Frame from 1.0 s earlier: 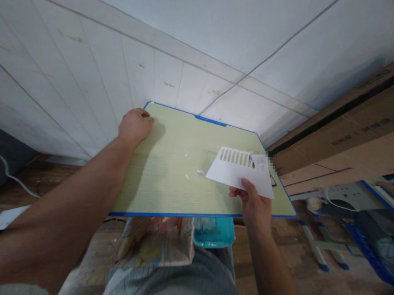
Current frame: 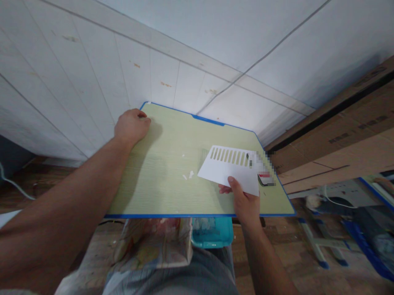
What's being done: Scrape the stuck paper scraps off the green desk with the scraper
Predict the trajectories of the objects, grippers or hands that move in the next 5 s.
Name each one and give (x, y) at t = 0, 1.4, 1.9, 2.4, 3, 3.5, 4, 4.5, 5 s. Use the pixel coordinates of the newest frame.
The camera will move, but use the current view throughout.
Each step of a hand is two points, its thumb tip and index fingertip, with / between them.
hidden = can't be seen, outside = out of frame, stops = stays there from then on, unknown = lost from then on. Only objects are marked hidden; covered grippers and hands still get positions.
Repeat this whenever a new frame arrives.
white slotted plastic scraper: (231, 169) (224, 178) (246, 185) (232, 176) (234, 185) (216, 187) (219, 167) (216, 187) (234, 186)
thin white paper scrap: (185, 177) (185, 177) (185, 177) (185, 177) (185, 177) (185, 177) (185, 176) (192, 192) (200, 211)
small oblong white paper scrap: (190, 177) (190, 205) hidden hidden hidden hidden hidden hidden hidden
right hand: (228, 176)/(224, 188) (223, 188)/(226, 204) (246, 191)/(250, 199) (231, 184)/(231, 197) (231, 194)/(229, 215) (215, 196)/(212, 212) (217, 173)/(215, 182) (219, 194)/(221, 216) (232, 194)/(236, 209)

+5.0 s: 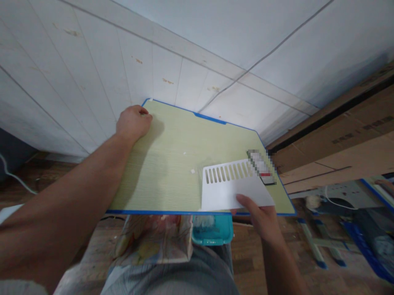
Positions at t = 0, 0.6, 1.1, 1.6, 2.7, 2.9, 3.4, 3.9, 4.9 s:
white slotted plastic scraper: (234, 184) (229, 179) (232, 179) (225, 161) (234, 176) (242, 179) (247, 183) (239, 171) (232, 186)
small square white paper scrap: (193, 171) (193, 171) (193, 171) (193, 171) (198, 189) (205, 192) (215, 214) hidden hidden
right hand: (232, 192)/(236, 207) (233, 186)/(237, 201) (235, 182)/(237, 191) (224, 170)/(225, 178) (234, 185)/(231, 201) (239, 188)/(237, 202) (246, 190)/(250, 199) (239, 178)/(238, 187) (232, 196)/(227, 208)

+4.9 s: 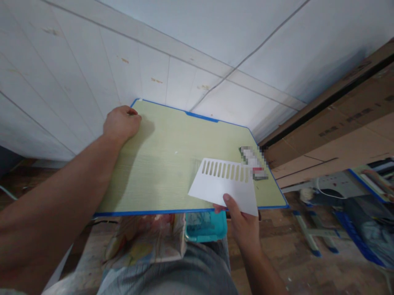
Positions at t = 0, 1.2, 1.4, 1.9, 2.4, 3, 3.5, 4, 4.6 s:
white slotted plastic scraper: (225, 184) (227, 185) (222, 188) (216, 190) (216, 162) (207, 174) (212, 183) (227, 181) (233, 145)
right hand: (224, 193)/(220, 205) (224, 193)/(220, 202) (221, 197)/(214, 212) (216, 197)/(212, 212) (212, 169)/(211, 176) (209, 177)/(208, 189) (213, 190)/(212, 208) (229, 188)/(229, 200) (232, 149)/(235, 148)

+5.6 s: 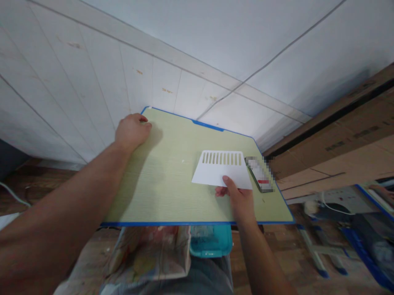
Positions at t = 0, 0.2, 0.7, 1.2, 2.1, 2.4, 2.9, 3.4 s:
white slotted plastic scraper: (222, 169) (225, 172) (226, 187) (224, 194) (214, 193) (211, 196) (223, 156) (218, 156)
right hand: (221, 174)/(223, 181) (222, 177)/(225, 185) (227, 194)/(225, 215) (224, 201)/(223, 219) (216, 199)/(216, 216) (216, 200)/(216, 223) (219, 161)/(221, 164) (215, 162)/(218, 164)

